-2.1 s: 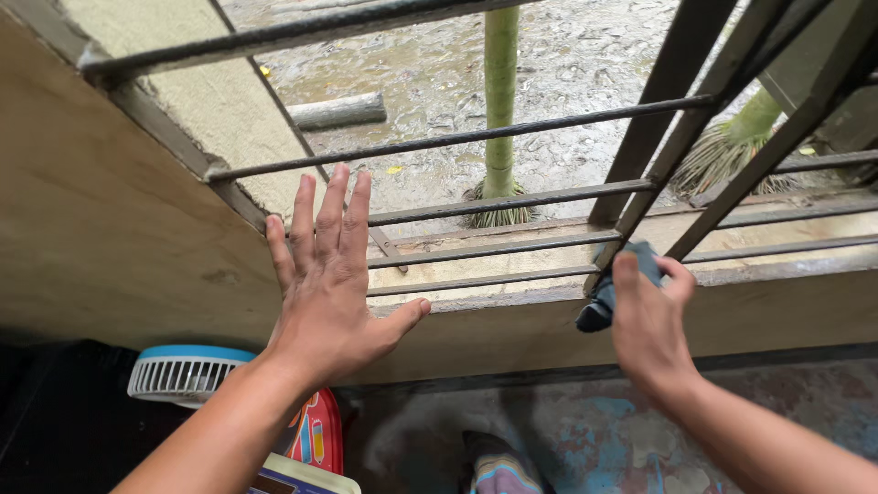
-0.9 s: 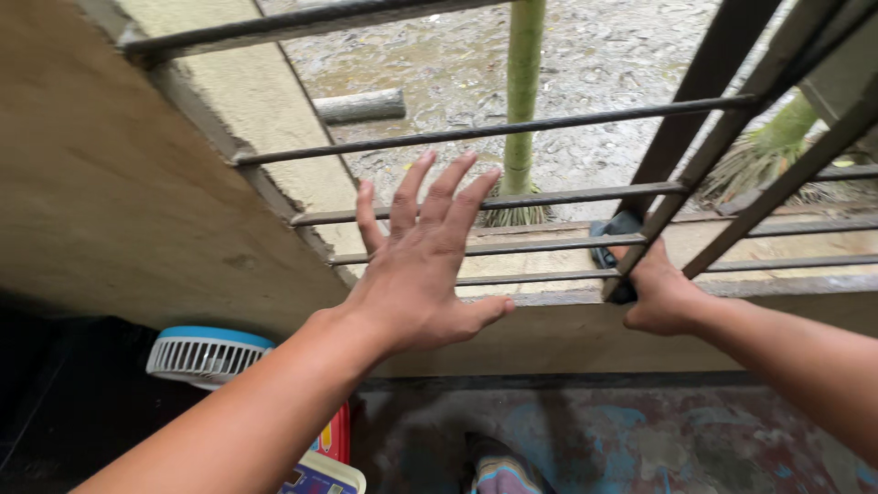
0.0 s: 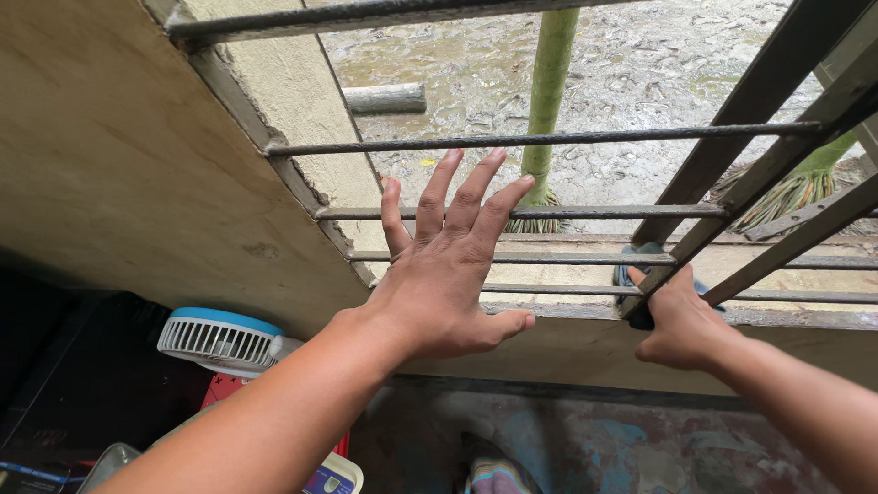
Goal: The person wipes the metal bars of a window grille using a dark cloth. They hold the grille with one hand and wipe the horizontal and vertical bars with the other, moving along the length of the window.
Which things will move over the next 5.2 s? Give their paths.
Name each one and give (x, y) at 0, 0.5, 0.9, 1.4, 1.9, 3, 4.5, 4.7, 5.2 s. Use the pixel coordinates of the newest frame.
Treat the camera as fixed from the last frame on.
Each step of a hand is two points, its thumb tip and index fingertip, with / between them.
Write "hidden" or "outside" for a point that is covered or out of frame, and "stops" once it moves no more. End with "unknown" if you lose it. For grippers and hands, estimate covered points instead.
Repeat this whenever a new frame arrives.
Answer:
dark blue-gray cloth: (642, 281) (642, 287) (641, 276) (634, 289) (638, 296) (642, 283) (768, 438) (765, 425) outside
left hand: (528, 328)/(523, 181) (526, 324)/(518, 180) (527, 323)/(520, 179) (521, 321)/(508, 178) (523, 323)/(508, 178) (526, 315)/(504, 181) (565, 284)/(558, 211) (565, 278)/(544, 225) (591, 270)/(551, 238)
right hand: (648, 347)/(635, 267) (629, 341)/(634, 275) (632, 335)/(633, 259) (635, 327)/(626, 275) (635, 311)/(631, 288) (652, 350)/(648, 310) (791, 436)/(800, 422) (781, 433)/(789, 415) outside

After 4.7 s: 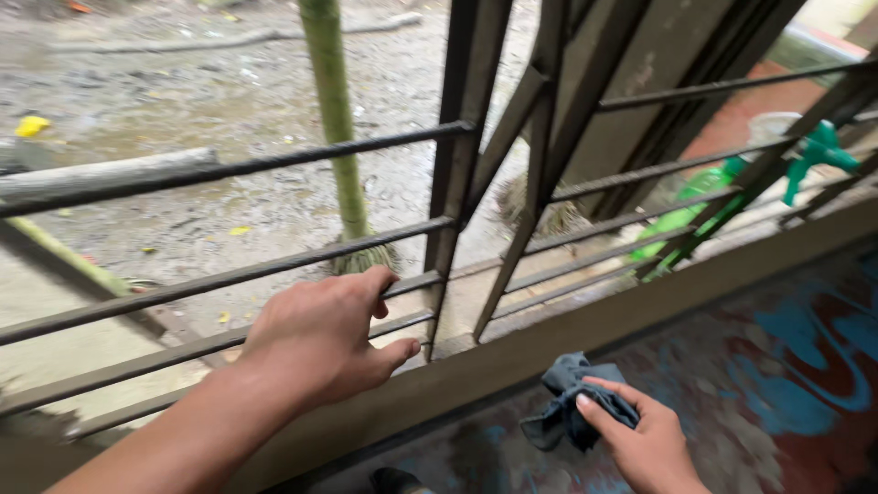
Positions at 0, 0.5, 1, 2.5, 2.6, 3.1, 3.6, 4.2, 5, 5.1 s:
dark blue-gray cloth: (576, 402) (637, 389) (626, 304) (573, 307) (546, 317) (636, 276) (534, 311) (635, 278) (610, 283) (626, 271)
left hand: (411, 351)/(380, 302) (430, 336)/(389, 313) (456, 297)/(415, 291) (476, 299)/(432, 292) (476, 300)/(433, 291) (474, 299)/(431, 290) (490, 305)/(444, 292) (480, 301)/(436, 296) stops
right hand: (586, 404)/(586, 387) (658, 387)/(660, 381) (623, 350)/(628, 292) (552, 364)/(548, 325) (536, 393)/(523, 331) (596, 303)/(612, 270) (543, 373)/(518, 334) (609, 324)/(614, 274) (610, 330)/(593, 288) (616, 317)/(603, 274)

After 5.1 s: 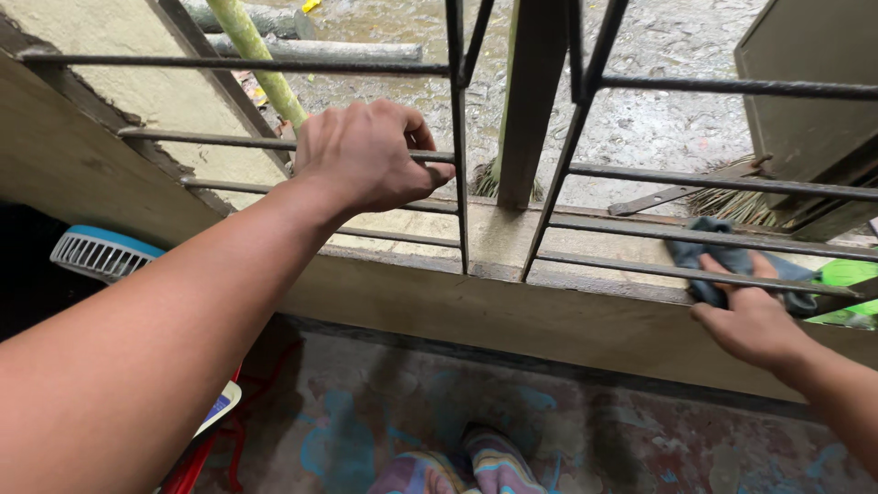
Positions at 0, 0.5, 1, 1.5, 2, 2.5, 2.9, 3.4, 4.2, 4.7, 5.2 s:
dark blue-gray cloth: (734, 263) (586, 256) (687, 281) (632, 272) (638, 273) (708, 269) (575, 253) (742, 280) (634, 268) (729, 267) (569, 258)
left hand: (454, 176)/(418, 161) (455, 175)/(419, 167) (442, 166)/(413, 165) (419, 162)/(410, 165) (422, 163)/(411, 160) (441, 171)/(411, 162) (427, 171)/(415, 161) (429, 173)/(419, 164) (429, 166)/(420, 163) stops
right hand: (688, 311)/(701, 258) (547, 326)/(556, 257) (641, 331)/(663, 276) (571, 335)/(600, 269) (595, 336)/(612, 271) (638, 311)/(678, 257) (549, 318)/(554, 259) (694, 328)/(723, 284) (601, 332)/(613, 268) (640, 322)/(696, 256) (552, 331)/(549, 257)

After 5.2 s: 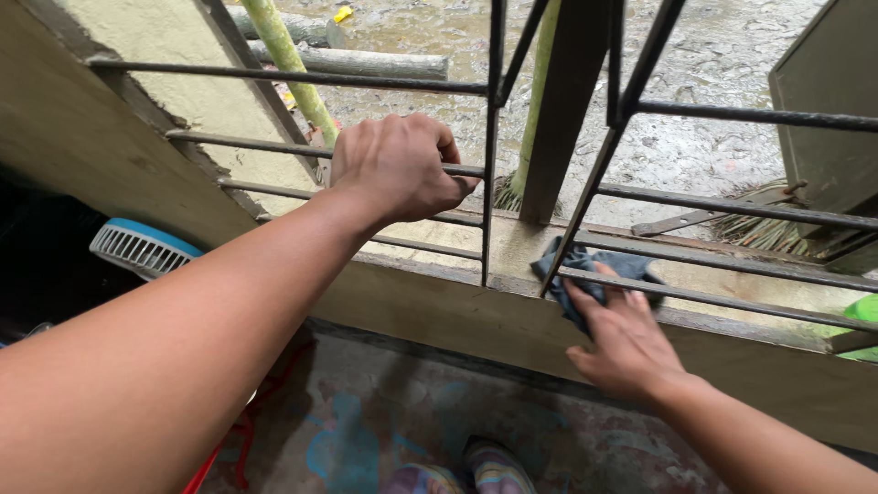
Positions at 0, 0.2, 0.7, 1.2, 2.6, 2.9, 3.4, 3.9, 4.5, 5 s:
dark blue-gray cloth: (593, 277) (668, 280) (653, 258) (650, 296) (762, 320) (662, 304) (781, 319) (716, 295) (641, 281) (791, 311)
left hand: (466, 181)/(445, 177) (471, 184)/(443, 177) (486, 187)/(446, 178) (486, 186)/(446, 182) (491, 183)/(459, 174) stops
right hand: (571, 350)/(572, 274) (626, 349)/(643, 285) (593, 323)/(626, 246) (617, 366)/(625, 294) (672, 364)/(718, 309) (611, 376)/(630, 307) (709, 362)/(750, 314) (633, 334)/(677, 290) (597, 346)/(616, 284) (719, 353)/(759, 307)

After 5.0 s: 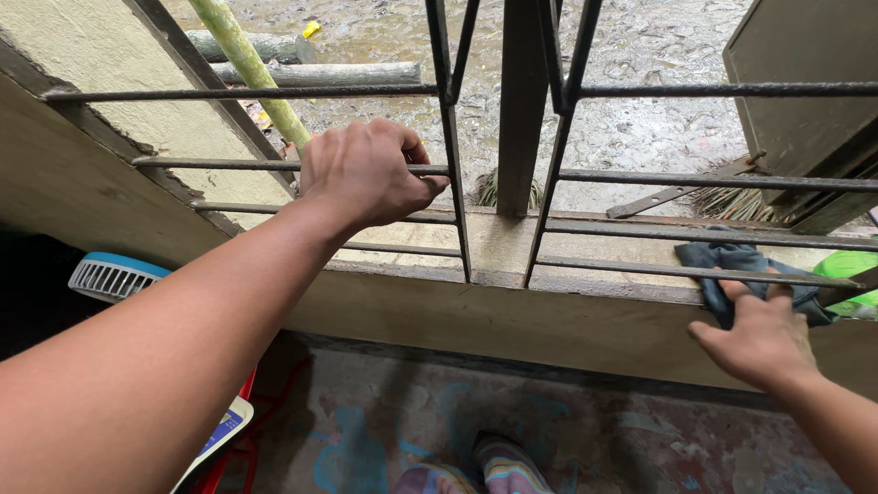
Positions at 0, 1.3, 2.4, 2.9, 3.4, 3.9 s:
dark blue-gray cloth: (748, 279) (742, 275) (733, 262) (570, 256) (739, 254) (605, 261)
right hand: (687, 325)/(720, 278) (656, 304)/(705, 265) (666, 319)/(702, 257) (542, 327)/(548, 265) (672, 293)/(708, 249) (550, 322)/(580, 270)

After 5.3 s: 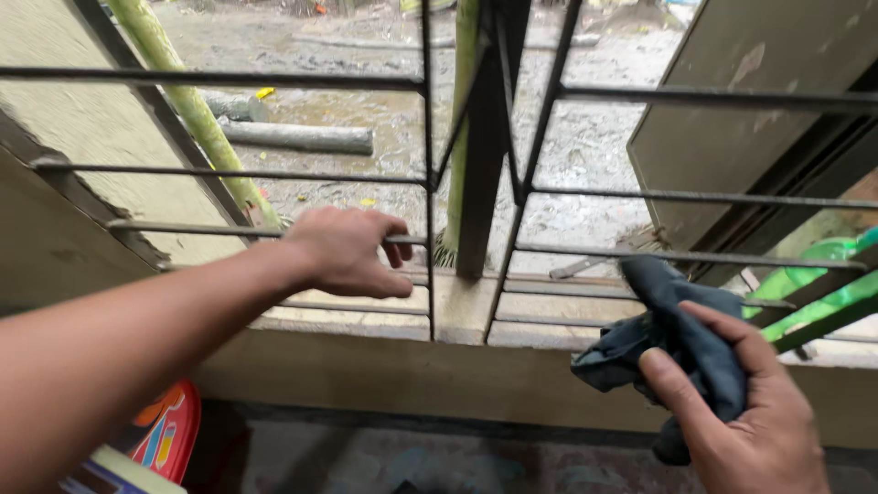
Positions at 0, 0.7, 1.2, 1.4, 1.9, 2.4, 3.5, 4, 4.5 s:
dark blue-gray cloth: (672, 350) (477, 338) (335, 371) (333, 371) (384, 346) (343, 299) (366, 319) (447, 326) (447, 325)
left hand: (404, 292)/(397, 261) (296, 326)/(303, 280) (368, 413)/(380, 406) (356, 410)/(329, 420) (332, 386)/(333, 345) (337, 310)/(341, 295) (335, 320)/(349, 263) (424, 321)/(418, 298) (430, 321)/(429, 276)
right hand: (659, 362)/(685, 321) (481, 340)/(517, 311) (329, 352)/(354, 347) (355, 350)/(378, 362) (417, 316)/(440, 340) (294, 357)/(322, 322) (512, 419)/(528, 400) (651, 256)/(674, 208) (621, 287)/(643, 226)

